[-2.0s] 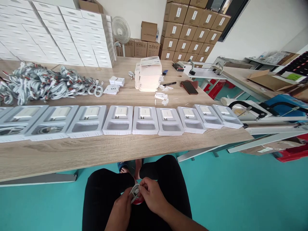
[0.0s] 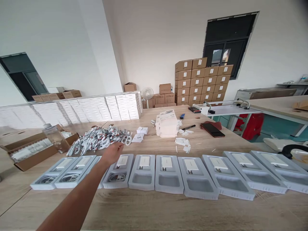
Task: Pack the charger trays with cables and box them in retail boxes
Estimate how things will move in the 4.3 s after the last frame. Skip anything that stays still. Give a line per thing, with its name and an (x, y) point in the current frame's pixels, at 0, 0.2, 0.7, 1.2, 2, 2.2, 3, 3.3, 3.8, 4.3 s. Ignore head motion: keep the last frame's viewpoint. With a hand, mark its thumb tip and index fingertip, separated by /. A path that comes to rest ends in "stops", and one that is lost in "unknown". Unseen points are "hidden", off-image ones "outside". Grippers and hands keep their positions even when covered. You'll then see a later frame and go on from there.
coiled white USB cable: hidden hidden (119, 133) outside outside outside outside outside outside outside
left hand: (125, 147)/(124, 146) (131, 143)/(130, 140) (121, 137)/(122, 139) outside outside outside outside outside outside outside

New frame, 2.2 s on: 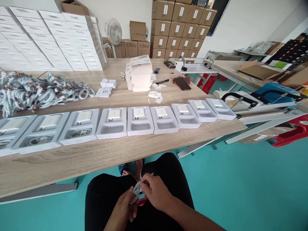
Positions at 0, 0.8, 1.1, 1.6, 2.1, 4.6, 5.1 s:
coiled white USB cable: (136, 192) (139, 180) (134, 187) (134, 186) (134, 188) (112, 129) (112, 129)
left hand: (135, 185)/(139, 199) (133, 185)/(138, 184) (135, 188)/(135, 178) (133, 185)/(136, 193) (134, 187)/(139, 191) (15, 95)/(7, 92) outside
right hand: (142, 184)/(142, 187) (146, 184)/(142, 178) (143, 183)/(141, 183) (146, 183)/(147, 187) (138, 179)/(138, 185) unknown

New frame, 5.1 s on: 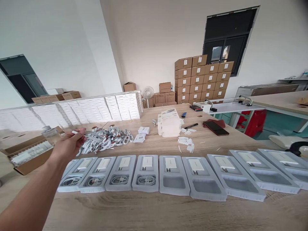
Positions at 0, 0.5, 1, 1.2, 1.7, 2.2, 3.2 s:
coiled white USB cable: (77, 135) outside outside outside outside outside outside
left hand: (85, 131)/(87, 133) outside unknown

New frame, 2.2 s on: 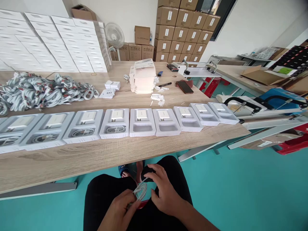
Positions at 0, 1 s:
coiled white USB cable: (141, 191) (137, 196)
left hand: (140, 199)/(139, 211) (135, 199)/(140, 201)
right hand: (153, 190)/(144, 178) (144, 191)/(144, 193)

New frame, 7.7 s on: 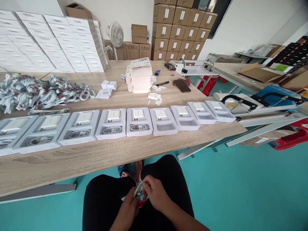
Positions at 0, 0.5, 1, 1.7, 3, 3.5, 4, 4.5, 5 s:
coiled white USB cable: (139, 191) (142, 190) (168, 128) (164, 127) stops
coiled white USB cable: (48, 112) (48, 112) (48, 112) (48, 112) (28, 80) (91, 144) (140, 193) (141, 193) (141, 197)
left hand: (142, 192)/(142, 195) (141, 193)/(142, 196) (119, 171)/(118, 156) (128, 150)/(140, 134) (34, 83)/(33, 86) unknown
right hand: (142, 183)/(143, 188) (146, 193)/(142, 184) (178, 132)/(174, 128) (170, 136)/(166, 131) (173, 135)/(168, 129) unknown

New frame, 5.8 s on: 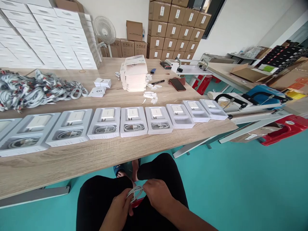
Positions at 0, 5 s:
coiled white USB cable: (136, 193) (186, 117)
left hand: (134, 192)/(138, 196) (121, 121)/(124, 116)
right hand: (146, 190)/(144, 192) (173, 139)/(167, 149)

